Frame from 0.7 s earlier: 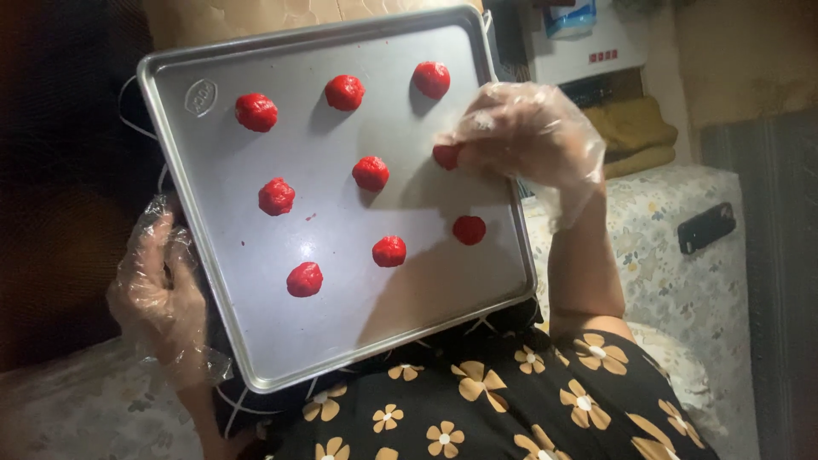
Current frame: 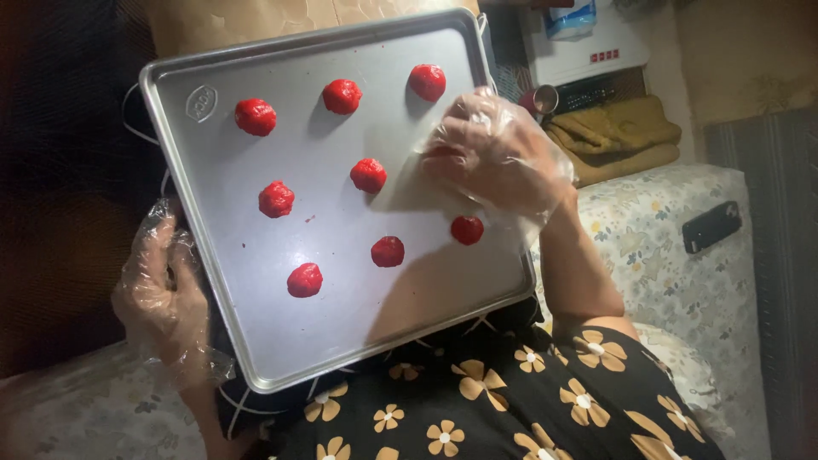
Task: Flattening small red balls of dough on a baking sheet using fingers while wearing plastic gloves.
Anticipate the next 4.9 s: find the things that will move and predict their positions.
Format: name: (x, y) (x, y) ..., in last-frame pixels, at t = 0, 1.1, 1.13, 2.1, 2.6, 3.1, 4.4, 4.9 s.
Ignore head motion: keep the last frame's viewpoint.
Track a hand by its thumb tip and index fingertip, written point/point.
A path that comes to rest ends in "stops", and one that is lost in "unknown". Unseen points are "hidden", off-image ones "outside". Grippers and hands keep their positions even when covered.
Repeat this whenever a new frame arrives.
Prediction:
right hand: (428, 163)/(436, 140) (487, 73)/(457, 48) (476, 72)/(449, 49) (391, 40)/(375, 52) (342, 86)/(313, 60) (361, 73)/(324, 64) (349, 84)/(326, 99) (403, 46)/(316, 69)

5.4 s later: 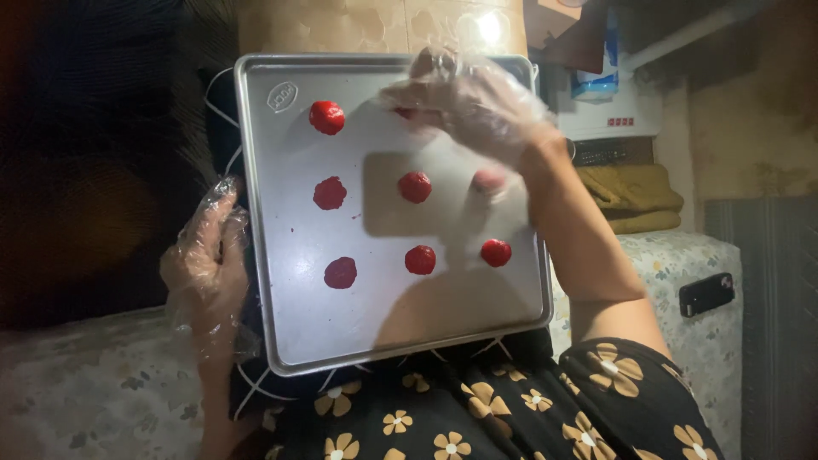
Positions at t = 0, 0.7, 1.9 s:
right hand: (405, 113)/(391, 95) (412, 109)/(406, 78) (479, 151)/(422, 104)

